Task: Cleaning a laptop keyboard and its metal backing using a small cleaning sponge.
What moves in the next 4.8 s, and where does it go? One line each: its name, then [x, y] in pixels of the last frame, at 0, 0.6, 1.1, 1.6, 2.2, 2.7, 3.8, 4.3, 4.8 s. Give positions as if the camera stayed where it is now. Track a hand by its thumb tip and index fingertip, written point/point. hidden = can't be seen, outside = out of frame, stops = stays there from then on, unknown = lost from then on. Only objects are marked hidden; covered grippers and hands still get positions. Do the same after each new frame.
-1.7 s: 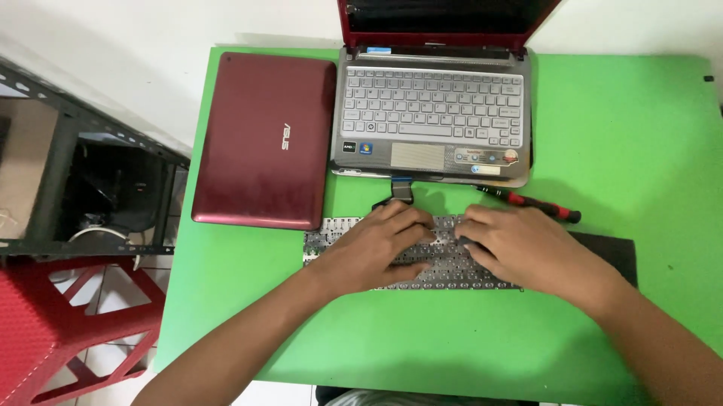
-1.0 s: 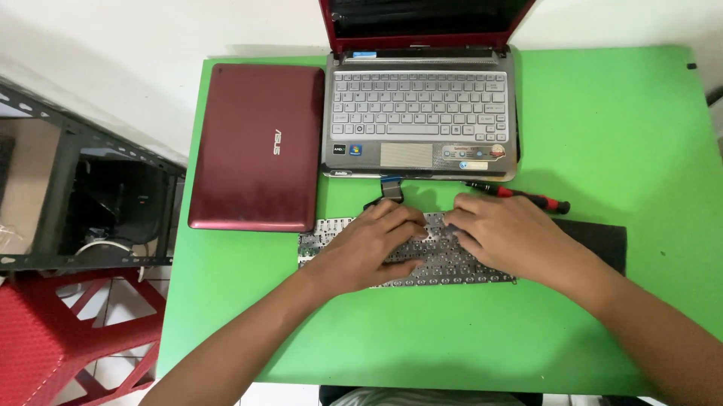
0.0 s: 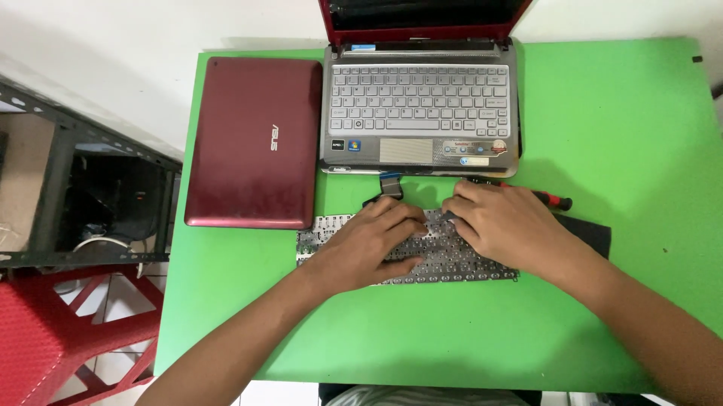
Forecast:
thin black rectangular cleaning sponge: [530, 233] [533, 242] [527, 232] [524, 237] [543, 247] [544, 248] [537, 260] [534, 252] [536, 250]
right hand: [456, 226]/[460, 220] [451, 230]/[455, 222] [448, 219]/[451, 213] [451, 231]/[453, 225] [458, 249]/[457, 243] [462, 251]/[459, 244] [456, 271]/[451, 267] [451, 257]/[448, 250] [452, 255]/[446, 248]

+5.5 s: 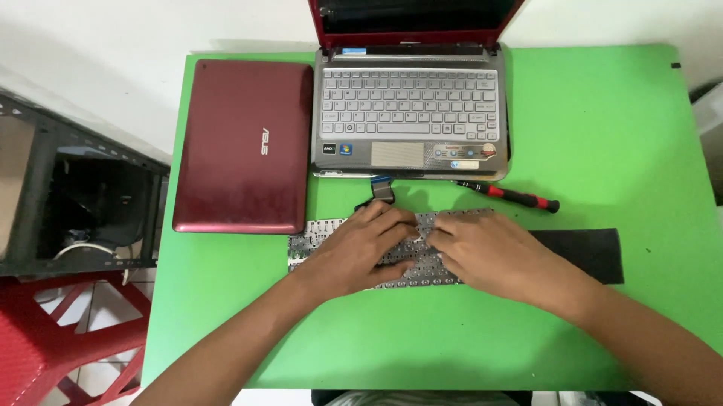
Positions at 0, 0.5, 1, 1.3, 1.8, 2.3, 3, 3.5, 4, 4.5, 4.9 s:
detached laptop keyboard with metal backing: [394, 250] [397, 249] [399, 249] [399, 250] [394, 247] [395, 244] [414, 239] stops
thin black rectangular cleaning sponge: [530, 255] [520, 261] [515, 261] [512, 262] [510, 253] [509, 250] [513, 252] [523, 245] stops
left hand: [412, 265]/[411, 242] [418, 265]/[421, 235] [415, 255]/[420, 231] [413, 255]/[415, 228] [400, 262]/[406, 232] [385, 278]/[379, 229] [393, 263]/[393, 223] [389, 259]/[390, 218] stops
right hand: [445, 256]/[440, 252] [441, 276]/[433, 266] [435, 278]/[430, 266] [434, 275]/[428, 266] [435, 258]/[426, 253] [435, 255]/[433, 247] [439, 254]/[434, 250] [444, 252]/[435, 248] [446, 259]/[435, 254] [444, 265]/[446, 261] [448, 262]/[441, 257]

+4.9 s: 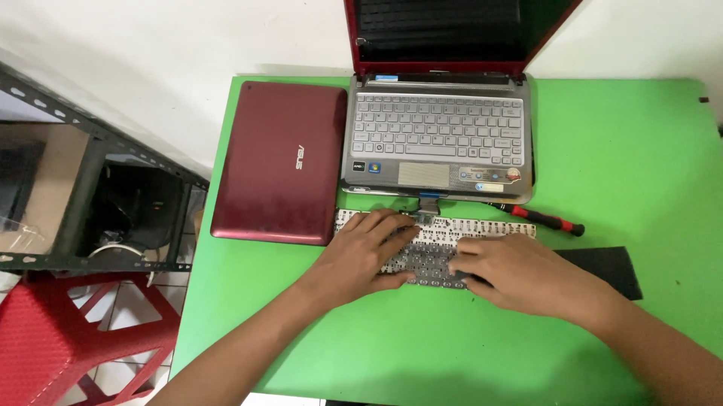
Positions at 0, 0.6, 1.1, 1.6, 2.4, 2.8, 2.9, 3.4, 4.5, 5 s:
thin black rectangular cleaning sponge: [548, 274] [549, 269] [530, 258] [530, 261] [542, 273] [538, 263] [534, 258] [538, 260] [539, 259] [533, 253]
right hand: [469, 282]/[462, 276] [468, 269]/[467, 267] [455, 254]/[456, 249] [455, 260]/[454, 254] [460, 274]/[452, 248] [464, 227]/[450, 216] [459, 224]/[447, 216] [457, 227]/[452, 215] [456, 229]/[460, 225] [449, 235]/[455, 234]

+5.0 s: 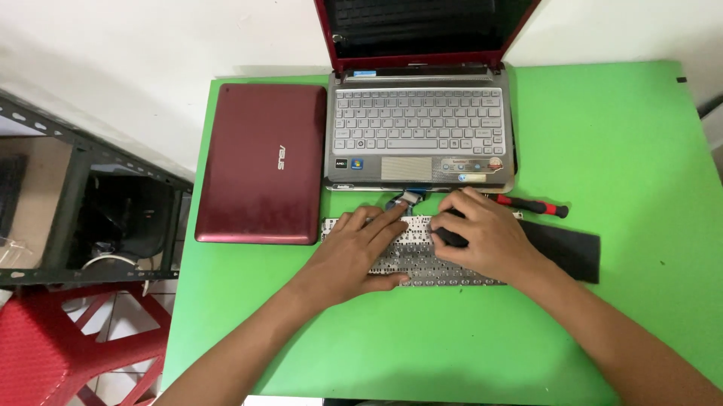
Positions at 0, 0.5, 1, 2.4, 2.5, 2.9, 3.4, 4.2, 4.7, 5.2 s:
thin black rectangular cleaning sponge: [517, 242] [521, 242] [514, 244] [508, 238] [508, 237] [513, 246] [520, 251] [513, 263] stops
left hand: [403, 278]/[407, 226] [405, 279]/[407, 227] [404, 280]/[406, 227] [404, 280]/[406, 227] [404, 280]/[406, 228] [407, 281]/[407, 228] [407, 282]/[406, 228] [406, 276]/[413, 234] [407, 276]/[413, 254] [405, 274]/[415, 250]
right hand: [435, 229]/[440, 227] [437, 218]/[441, 213] [432, 226]/[433, 222] [421, 230]/[428, 228] [421, 231]/[429, 228] [427, 248]/[432, 244] [437, 251]/[442, 244] [426, 267]/[434, 259] [434, 267]/[440, 259] [435, 272]/[442, 269]

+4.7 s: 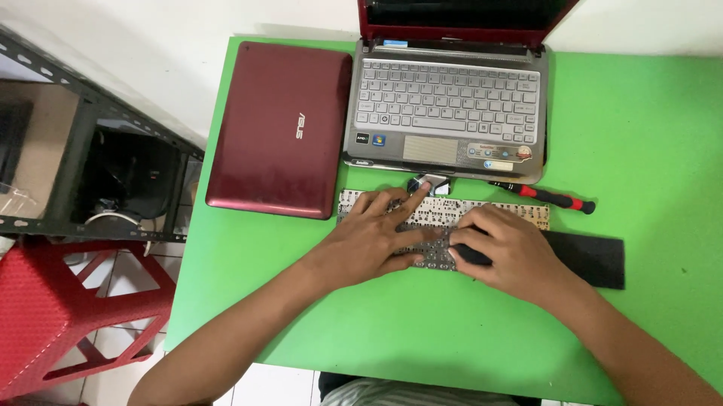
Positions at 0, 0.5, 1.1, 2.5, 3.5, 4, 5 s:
thin black rectangular cleaning sponge: [539, 255] [540, 258] [537, 262] [531, 258] [523, 230] [521, 225] [517, 216]
left hand: [422, 260]/[430, 238] [421, 257]/[433, 234] [421, 257]/[434, 233] [419, 257]/[429, 214] [420, 258]/[426, 203] [419, 264]/[420, 209] [418, 263]/[412, 217]
right hand: [450, 253]/[457, 245] [451, 258]/[459, 255] [450, 272]/[454, 266] [442, 250]/[449, 242] [437, 220]/[445, 213] [435, 217]/[443, 207] [433, 208]/[442, 201]

